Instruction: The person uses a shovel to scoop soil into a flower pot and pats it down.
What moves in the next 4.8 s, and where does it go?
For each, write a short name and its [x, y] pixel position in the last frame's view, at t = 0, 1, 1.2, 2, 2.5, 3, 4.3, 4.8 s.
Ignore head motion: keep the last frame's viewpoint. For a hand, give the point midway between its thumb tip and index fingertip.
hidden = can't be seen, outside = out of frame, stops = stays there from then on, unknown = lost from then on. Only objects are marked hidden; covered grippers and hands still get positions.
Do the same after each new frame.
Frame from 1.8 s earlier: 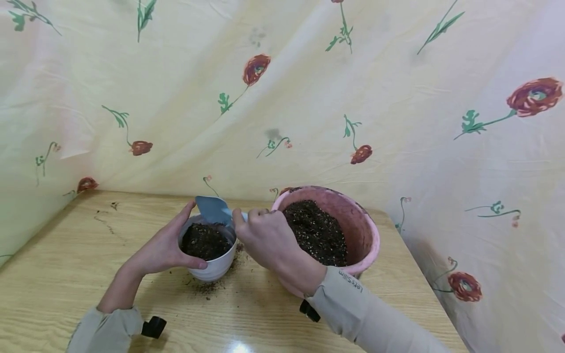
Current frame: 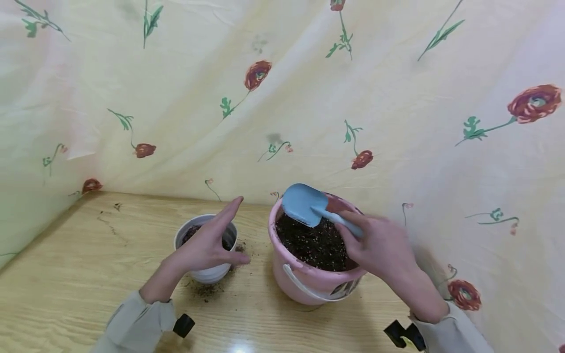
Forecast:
small blue garden shovel: [319, 211] [360, 239] [362, 240] [346, 246] [349, 238] [337, 236] [325, 233] [316, 234]
left hand: [256, 226] [293, 223] [296, 220] [303, 220] unknown
right hand: [346, 221] [386, 243] [390, 240] [365, 242] [370, 234] [356, 236] [350, 236] [338, 235]

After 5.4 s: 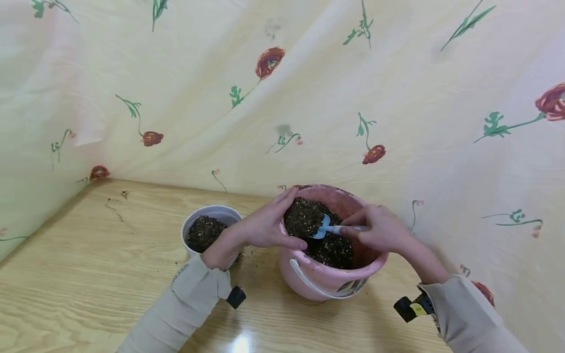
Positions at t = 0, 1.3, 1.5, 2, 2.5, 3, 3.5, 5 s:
small blue garden shovel: [328, 228] [344, 221] [343, 221] [335, 222] [300, 218] [254, 219] [226, 226] [223, 236]
left hand: [311, 214] [312, 214] [310, 213] [283, 211] [244, 207] [218, 210] [206, 217] [216, 223]
right hand: [350, 231] [370, 229] [370, 230] [361, 230] [327, 226] [277, 226] [246, 231] [243, 250]

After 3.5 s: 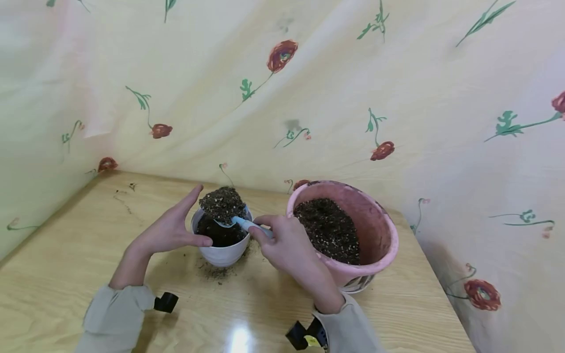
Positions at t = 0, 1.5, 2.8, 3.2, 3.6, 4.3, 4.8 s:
small blue garden shovel: [237, 221] [233, 230] [255, 205] [309, 207] [347, 215] [365, 232] [350, 250]
left hand: [216, 211] [225, 217] [232, 210] [259, 212] [289, 215] [319, 214] [319, 215]
right hand: [257, 226] [253, 245] [275, 233] [329, 232] [381, 235] [394, 239] [380, 255]

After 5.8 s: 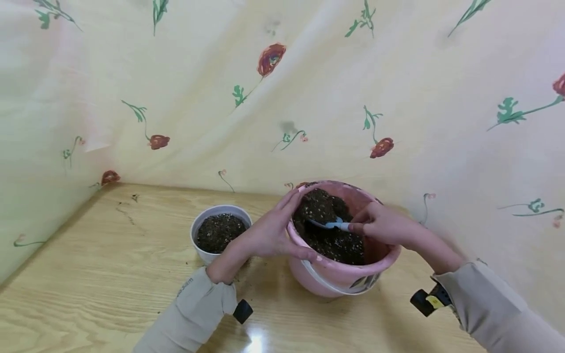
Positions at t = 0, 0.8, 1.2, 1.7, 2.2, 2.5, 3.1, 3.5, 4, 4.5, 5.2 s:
small blue garden shovel: [336, 225] [334, 224] [342, 224] [348, 224] [347, 223] [344, 224] [299, 219] [264, 216] [251, 218] [251, 221] [249, 230]
left hand: [320, 218] [321, 218] [319, 218] [320, 217] [319, 218] [317, 217] [277, 203] [239, 199] [218, 207] [224, 219] [225, 222]
right hand: [356, 232] [358, 230] [368, 231] [376, 235] [376, 235] [370, 234] [325, 230] [288, 223] [272, 221] [268, 227] [270, 233]

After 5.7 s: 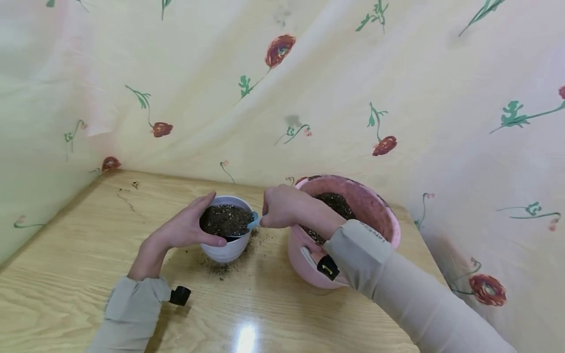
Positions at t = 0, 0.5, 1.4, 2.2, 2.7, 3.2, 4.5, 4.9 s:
small blue garden shovel: [252, 224] [248, 223] [249, 215] [379, 124] [413, 182] [395, 202] [380, 213] [378, 215]
right hand: [273, 223] [267, 207] [270, 208] [431, 162] [453, 204] [430, 223] [409, 231] [406, 233]

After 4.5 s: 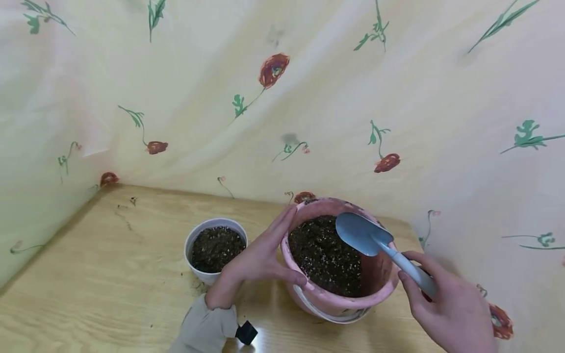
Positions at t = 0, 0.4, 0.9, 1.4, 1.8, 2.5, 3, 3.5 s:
small blue garden shovel: [380, 244] [377, 246] [369, 250] [361, 248] [355, 246] [354, 250] [354, 250] [343, 247]
right hand: [410, 266] [408, 269] [400, 272] [391, 271] [388, 268] [385, 269] [385, 269] [375, 261]

